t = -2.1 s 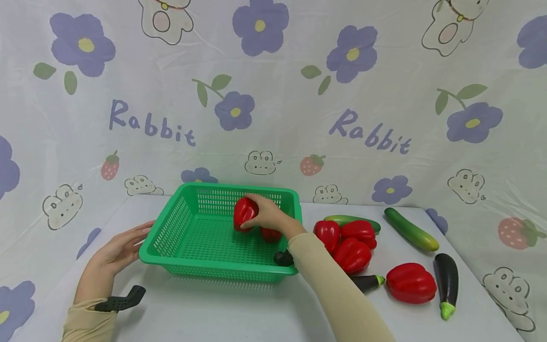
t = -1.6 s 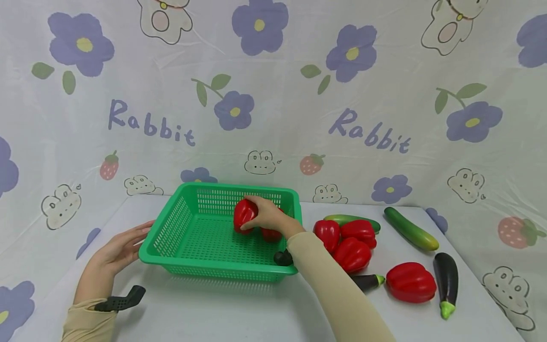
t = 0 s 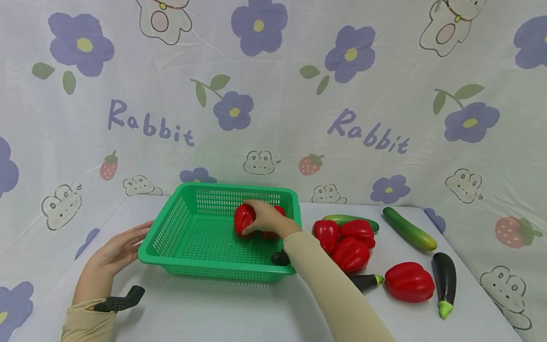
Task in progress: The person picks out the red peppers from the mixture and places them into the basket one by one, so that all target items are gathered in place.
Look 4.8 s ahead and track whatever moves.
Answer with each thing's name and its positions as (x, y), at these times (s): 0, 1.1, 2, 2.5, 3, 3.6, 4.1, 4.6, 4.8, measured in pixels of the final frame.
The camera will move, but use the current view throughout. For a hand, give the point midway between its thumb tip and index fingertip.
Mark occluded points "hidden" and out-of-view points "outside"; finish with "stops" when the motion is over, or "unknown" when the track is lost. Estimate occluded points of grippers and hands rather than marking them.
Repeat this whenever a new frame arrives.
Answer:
right hand: (251, 212) (250, 210) (251, 199) (260, 194) (270, 192) (283, 199) (295, 206) (306, 211) (311, 213)

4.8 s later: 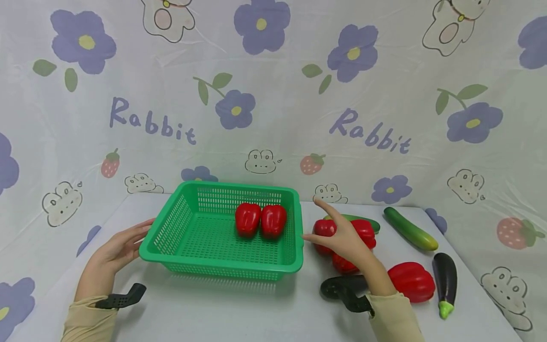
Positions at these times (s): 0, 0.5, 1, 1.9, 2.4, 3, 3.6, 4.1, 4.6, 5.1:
red bell pepper: (344, 261) (344, 261) (344, 261) (350, 254) (350, 253) (351, 253) (351, 254) (350, 248) (345, 237) (336, 225)
right hand: (312, 213) (325, 222) (336, 228) (346, 239) (347, 240) (347, 242) (347, 243) (348, 237) (345, 228) (336, 216)

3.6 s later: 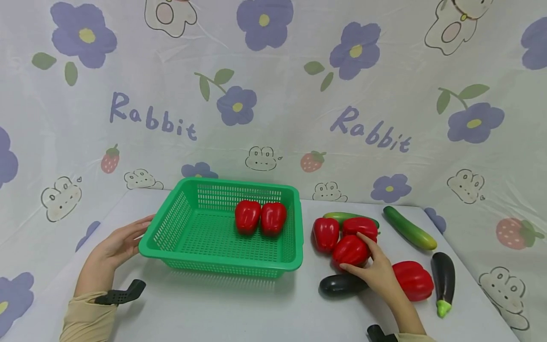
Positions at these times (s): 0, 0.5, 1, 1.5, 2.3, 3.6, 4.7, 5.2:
red bell pepper: (350, 252) (350, 246) (346, 235) (337, 222) (315, 208) (278, 190) (251, 188) (243, 191)
right hand: (347, 241) (348, 236) (345, 227) (336, 214) (317, 202) (282, 184) (256, 182) (248, 183)

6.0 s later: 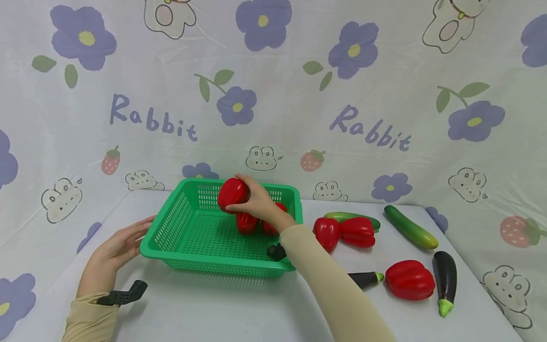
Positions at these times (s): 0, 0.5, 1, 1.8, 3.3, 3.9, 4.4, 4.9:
red bell pepper: (232, 195) (226, 199) (221, 202) (216, 208) (219, 217) stops
right hand: (240, 189) (233, 192) (229, 195) (224, 200) (228, 209) (229, 209) (227, 204) (229, 199)

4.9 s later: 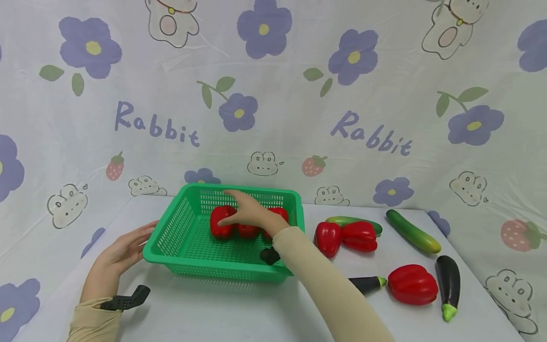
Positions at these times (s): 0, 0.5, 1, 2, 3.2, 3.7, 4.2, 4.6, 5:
red bell pepper: (328, 238) (328, 238) (328, 238) (328, 238) (328, 238) (328, 236) (328, 236) (327, 231) (325, 222)
right hand: (231, 203) (241, 196) (264, 195) (305, 207) (326, 226) (327, 228) (329, 229) (329, 224) (328, 216)

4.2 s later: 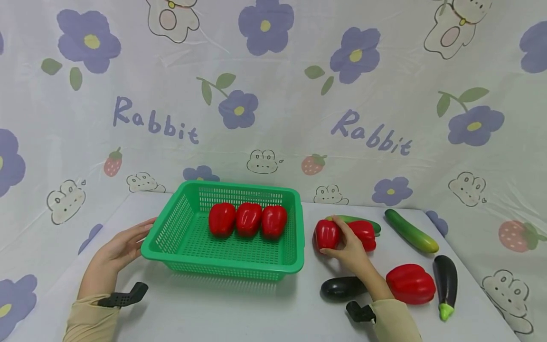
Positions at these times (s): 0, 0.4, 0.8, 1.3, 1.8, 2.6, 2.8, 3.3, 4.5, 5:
red bell pepper: (327, 236) (327, 230) (325, 221) (319, 211) (315, 201) (299, 198) (294, 199) (283, 205) (274, 226) (273, 232)
right hand: (327, 228) (328, 223) (327, 215) (323, 205) (319, 197) (303, 193) (298, 194) (287, 198) (275, 219) (274, 226)

